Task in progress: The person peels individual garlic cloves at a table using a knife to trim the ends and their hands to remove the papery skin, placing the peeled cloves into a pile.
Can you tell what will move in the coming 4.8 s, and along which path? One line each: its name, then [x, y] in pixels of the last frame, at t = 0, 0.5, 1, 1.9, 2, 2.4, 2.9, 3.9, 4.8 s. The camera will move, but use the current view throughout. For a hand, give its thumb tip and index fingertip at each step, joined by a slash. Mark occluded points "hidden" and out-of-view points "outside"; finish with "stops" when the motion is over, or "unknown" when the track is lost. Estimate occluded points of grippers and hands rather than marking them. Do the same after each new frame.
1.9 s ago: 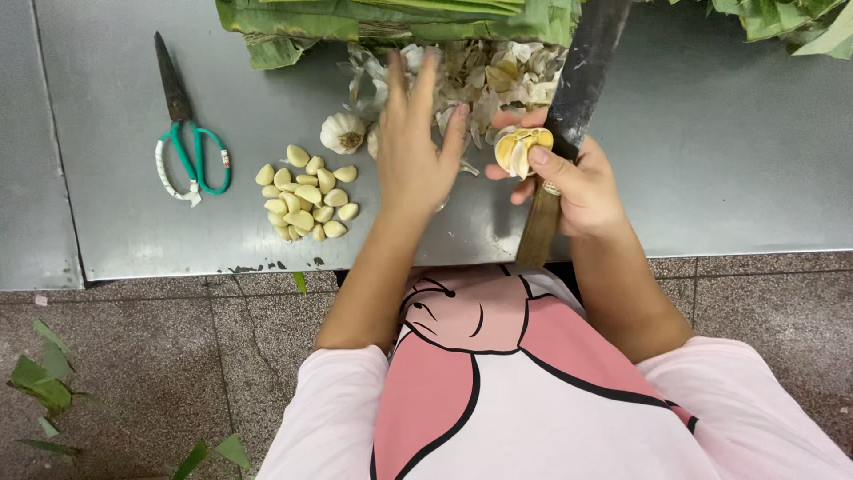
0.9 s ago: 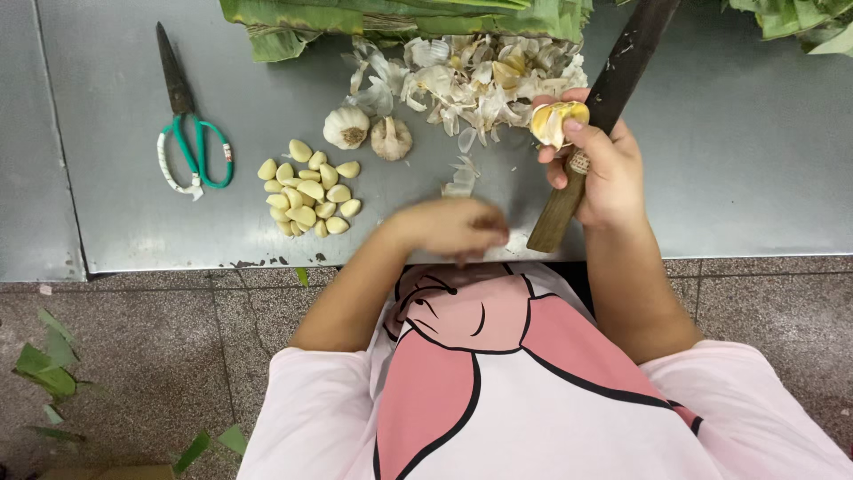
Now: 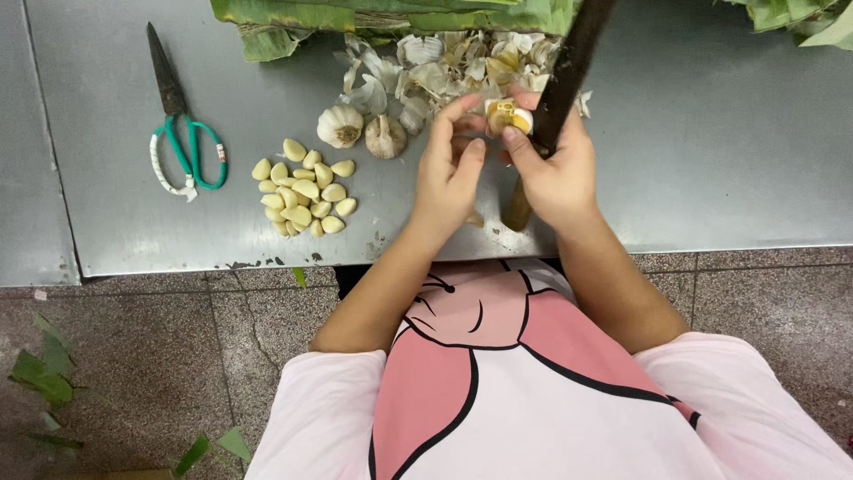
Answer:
long knife with wooden handle: [560, 93] [507, 120] [485, 118] [563, 119] [580, 114] [564, 118] [551, 126] [513, 141] [480, 166]
partial garlic bulb: [508, 117] [500, 166] [504, 161] [513, 148] stops
small garlic clove: [473, 219] [471, 225] [484, 155] [509, 155] [521, 147] [511, 147] [504, 169] [480, 140] [488, 147]
left hand: [478, 142]/[476, 103] [471, 230]/[470, 220] [477, 171]/[475, 156] [489, 157]/[483, 155] [464, 134]/[464, 130] [454, 106]/[444, 106] [499, 176]/[498, 157] [475, 155]/[470, 133] [468, 167]/[470, 142]
right hand: [510, 131]/[522, 101] [504, 171]/[502, 132] [508, 186]/[501, 142] [511, 173]/[513, 154] [528, 158]/[522, 148] [517, 162]/[518, 148] [520, 171]/[504, 167] [507, 189]/[502, 124] [487, 202]/[494, 134]

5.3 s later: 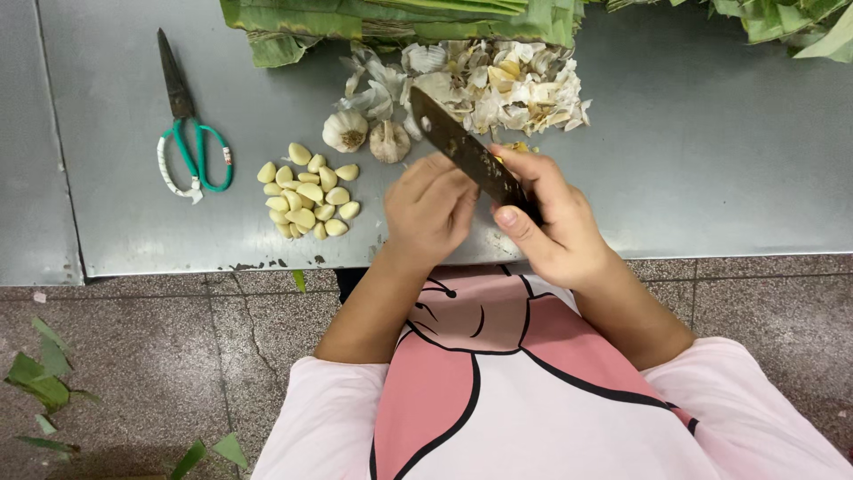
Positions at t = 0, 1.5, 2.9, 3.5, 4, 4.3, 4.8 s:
long knife with wooden handle: [485, 168] [480, 152] [520, 139] stops
small garlic clove: hidden hidden [468, 133] [488, 133] [482, 139] [487, 133] [490, 128]
left hand: [479, 178]/[477, 168] [469, 154]/[464, 145] [467, 146]/[466, 127] [474, 144]/[474, 125] [461, 139]/[476, 125] [472, 141]/[477, 125] [478, 140]/[484, 112]
right hand: [500, 210]/[500, 154] [492, 194]/[486, 132] [543, 153]/[502, 132] [539, 163]/[513, 112] [558, 158]/[499, 165] [547, 164]/[494, 166] [540, 160]/[498, 137]

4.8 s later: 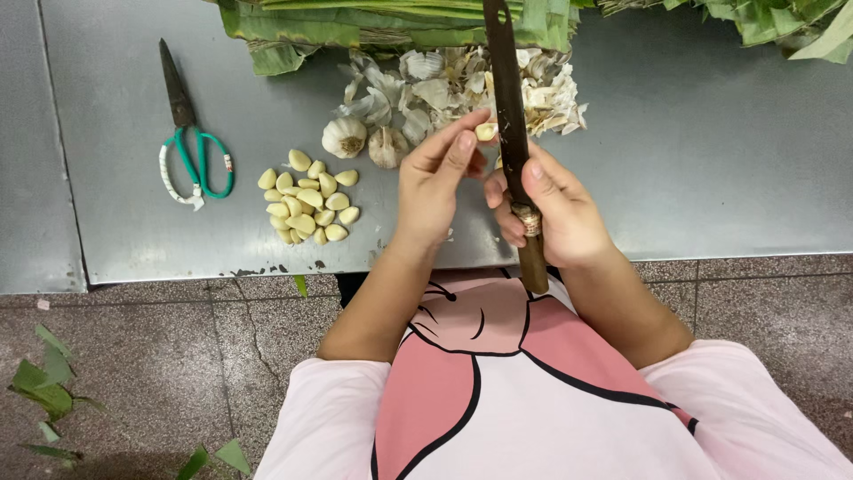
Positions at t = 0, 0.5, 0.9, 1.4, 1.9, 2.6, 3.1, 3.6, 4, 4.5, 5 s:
long knife with wooden handle: [513, 144] [504, 145] [508, 151] [510, 141] [486, 140] [545, 143] [555, 124] [561, 120] [570, 126] [543, 135] [598, 124]
partial garlic bulb: [504, 163] [504, 163] [504, 163] [504, 163] [504, 163] [504, 163] [504, 163] [504, 163] [504, 163] [505, 167] [473, 154]
small garlic clove: [485, 131] [476, 127] [481, 139] [451, 130] [461, 126] [461, 133] [270, 179] [252, 182] [237, 185] stops
left hand: [473, 143]/[480, 116] [461, 141]/[466, 119] [467, 143]/[478, 125] [448, 137]/[451, 107] [442, 127]/[456, 113] [453, 133]/[458, 114] [283, 187]/[274, 181] [448, 274]/[430, 270] [490, 142]/[480, 133] [503, 187]/[504, 151] [478, 167]/[479, 138]
right hand: [534, 162]/[493, 140] [520, 173]/[490, 128] [527, 174]/[489, 140] [529, 151]/[502, 126] [497, 180]/[488, 122] [545, 134]/[570, 70] [564, 127]/[532, 102] [570, 119]/[536, 97] [569, 127]/[553, 98] [513, 179]/[526, 161] [569, 150]/[545, 141]

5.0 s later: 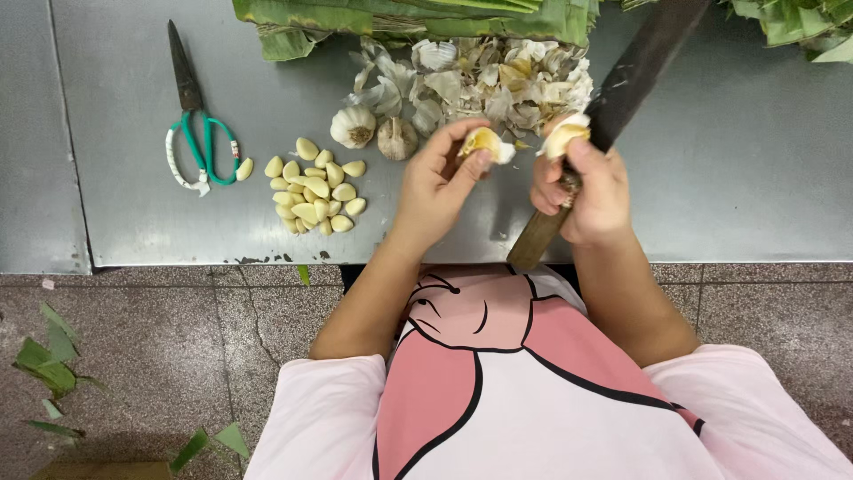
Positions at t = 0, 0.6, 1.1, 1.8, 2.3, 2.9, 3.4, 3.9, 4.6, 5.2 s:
long knife with wooden handle: [610, 117] [519, 144] [522, 135] [501, 130] [534, 131] [547, 123] [494, 132] [538, 118] [514, 127] [530, 129]
plump garlic clove: [565, 133] [509, 165] [477, 140] [491, 142] [512, 117] [484, 116] [478, 118] [471, 120] [493, 122] [499, 134]
left hand: [486, 159]/[487, 130] [498, 182]/[507, 142] [477, 160]/[474, 116] [488, 163]/[480, 127] [511, 133]/[504, 92] [486, 133]/[476, 95] [485, 150]/[489, 106] [477, 138]/[462, 105] [479, 137]/[476, 115] [488, 156]/[491, 127]
right hand: [580, 143]/[555, 133] [507, 183]/[497, 155] [545, 164]/[509, 123] [516, 180]/[509, 123] [548, 139]/[520, 102] [548, 139]/[554, 83] [505, 177]/[515, 111] [541, 143]/[534, 93] [531, 168]/[514, 116] [560, 165]/[509, 174]

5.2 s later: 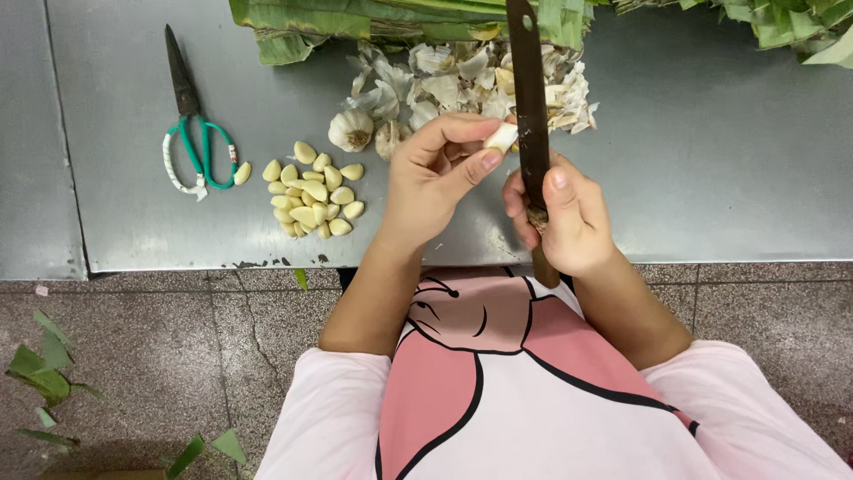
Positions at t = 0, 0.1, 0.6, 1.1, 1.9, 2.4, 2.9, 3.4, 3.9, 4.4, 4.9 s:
long knife with wooden handle: [532, 133] [535, 136] [497, 149] [502, 150] [522, 137] [526, 135] [539, 142] [547, 134] [536, 138] [523, 129] [520, 139]
plump garlic clove: [501, 137] [499, 141] [508, 137] [484, 147] [503, 138] [500, 138] [496, 144] [482, 119] [482, 113] [492, 124] [482, 126]
left hand: [490, 160]/[493, 131] [488, 160]/[491, 131] [490, 167]/[481, 146] [492, 166]/[478, 146] [500, 172]/[496, 133] [491, 159]/[495, 117] [483, 153]/[491, 116] [474, 130]/[482, 92] [467, 120]/[476, 95] [478, 131]/[484, 106] [494, 143]/[495, 95]
right hand: [562, 168]/[511, 177] [570, 169]/[518, 186] [519, 202]/[515, 137] [519, 201]/[533, 126] [542, 184]/[522, 127] [549, 182]/[523, 125] [578, 157]/[519, 171] [569, 149]/[533, 112] [542, 157]/[559, 91] [538, 164]/[523, 116] [533, 163]/[519, 118]

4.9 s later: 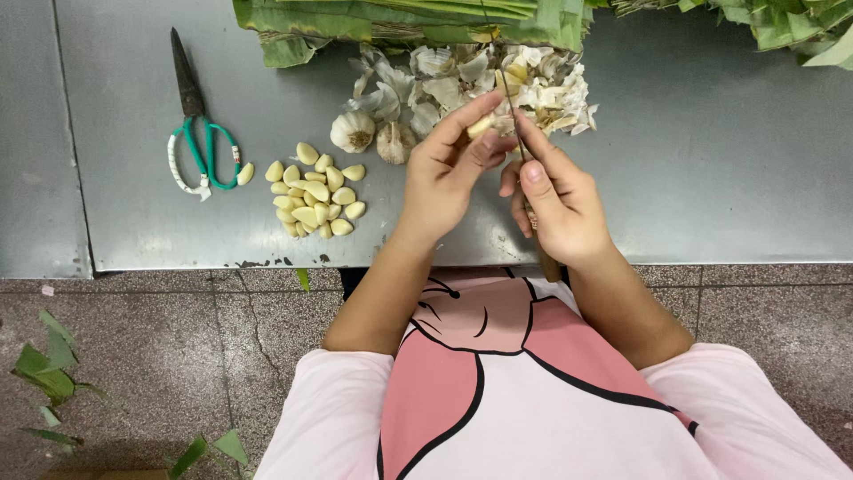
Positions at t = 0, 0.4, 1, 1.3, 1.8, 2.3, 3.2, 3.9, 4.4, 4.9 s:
long knife with wooden handle: [518, 140] [565, 123] [488, 148] [491, 149] [472, 161] [539, 115] [556, 122] [538, 154] [587, 129] [560, 133]
partial garlic bulb: hidden [459, 156] [459, 156] [459, 156] [459, 156] [459, 156] [459, 156] [474, 160] [543, 154] [517, 181]
plump garlic clove: [480, 127] [427, 147] [481, 141] [477, 143] [440, 156] hidden hidden hidden hidden hidden
left hand: [492, 144]/[493, 96] [432, 166]/[430, 130] [483, 168]/[479, 127] [480, 168]/[474, 128] [444, 178]/[430, 142] [338, 182]/[325, 157] [354, 180]/[324, 138] [477, 173]/[467, 145] [482, 145]/[468, 102] [519, 176]/[500, 176]
right hand: [531, 164]/[518, 119] [568, 124]/[567, 77] [506, 186]/[503, 128] [516, 190]/[500, 133] [497, 199]/[484, 138] [546, 131]/[533, 87] [567, 126]/[545, 97] [544, 148]/[523, 124] [546, 155]/[549, 139] [516, 183]/[525, 168]

